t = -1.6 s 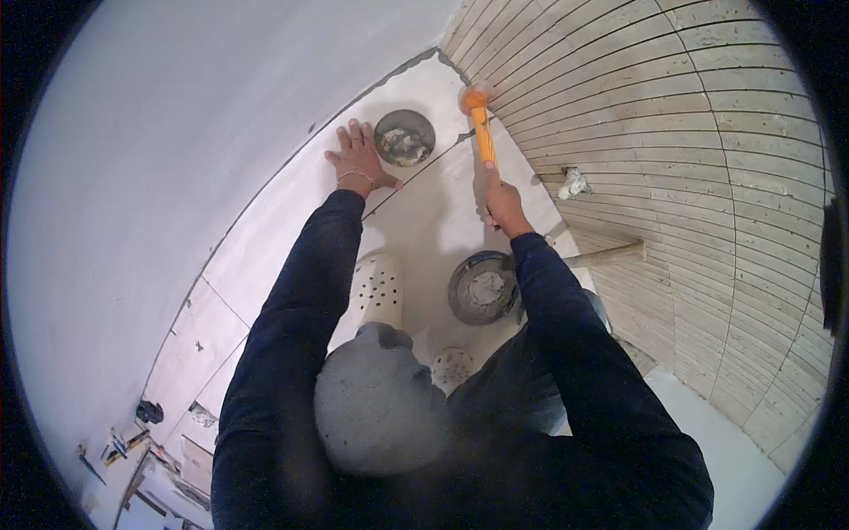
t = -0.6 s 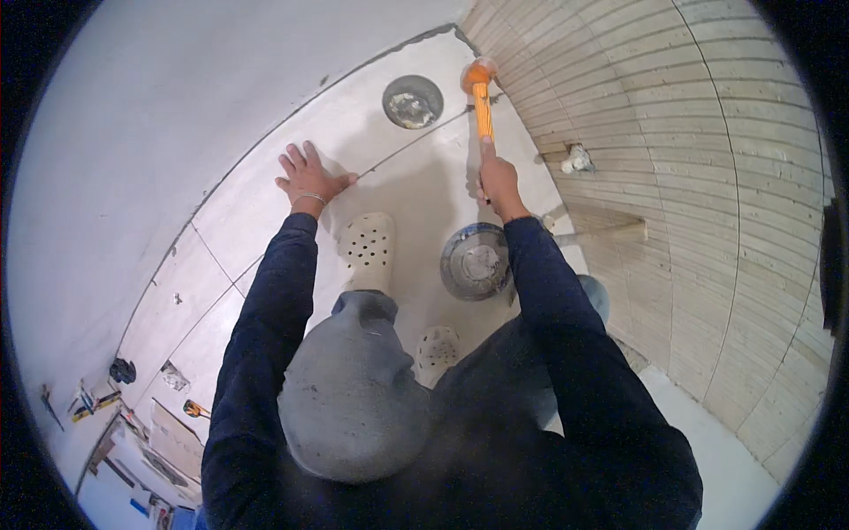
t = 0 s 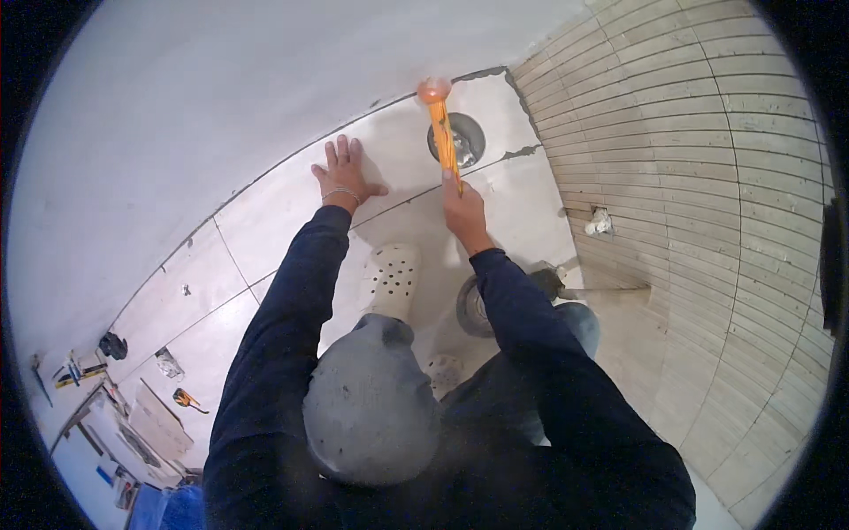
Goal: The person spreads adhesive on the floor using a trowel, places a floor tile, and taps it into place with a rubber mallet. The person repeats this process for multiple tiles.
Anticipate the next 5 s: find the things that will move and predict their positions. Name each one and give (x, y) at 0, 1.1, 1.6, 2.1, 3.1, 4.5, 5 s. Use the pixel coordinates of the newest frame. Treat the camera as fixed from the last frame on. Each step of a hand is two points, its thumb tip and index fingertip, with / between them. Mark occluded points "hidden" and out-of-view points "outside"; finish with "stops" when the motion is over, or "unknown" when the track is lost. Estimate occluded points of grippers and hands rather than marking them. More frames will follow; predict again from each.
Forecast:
orange rubber mallet: (442, 135) (383, 157) (336, 170) (285, 201) (254, 213) (263, 206) (245, 211)
right hand: (448, 170)/(447, 192) (406, 185)/(418, 217) (365, 210)/(381, 228) (317, 223)/(341, 231) (285, 234)/(315, 240) (293, 226)/(321, 228) (269, 207)/(303, 205)

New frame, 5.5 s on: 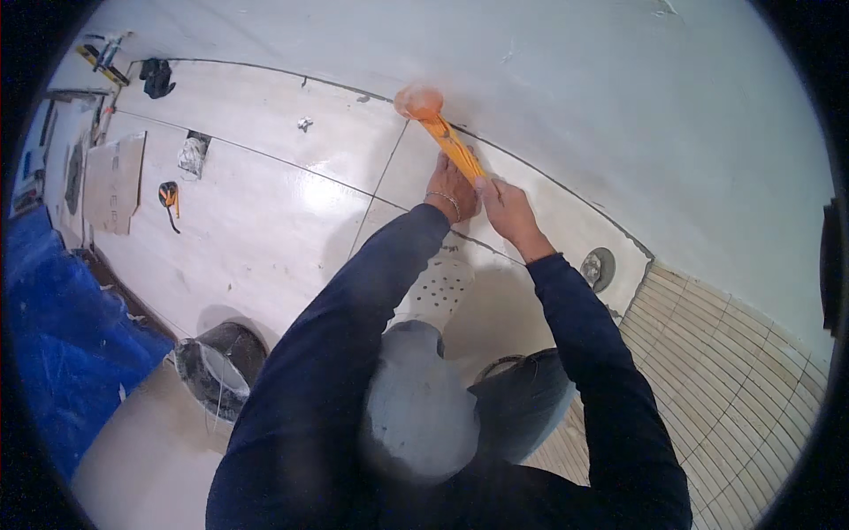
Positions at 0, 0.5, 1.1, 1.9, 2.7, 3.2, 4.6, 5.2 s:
orange rubber mallet: (448, 139) (441, 146) (453, 149) (452, 141) (435, 144) (458, 150) (509, 199) (518, 211)
left hand: (479, 191)/(471, 160) (478, 189)/(471, 157) (475, 191)/(469, 160) (477, 196)/(471, 162) (474, 193)/(465, 159) (479, 193)/(472, 160) (413, 151)/(425, 134) (414, 153)/(418, 135)
right hand: (475, 178)/(485, 193) (475, 172)/(489, 195) (481, 174)/(491, 198) (479, 174)/(487, 195) (468, 178)/(481, 202) (487, 177)/(497, 202) (505, 246)/(492, 265) (509, 254)/(492, 269)

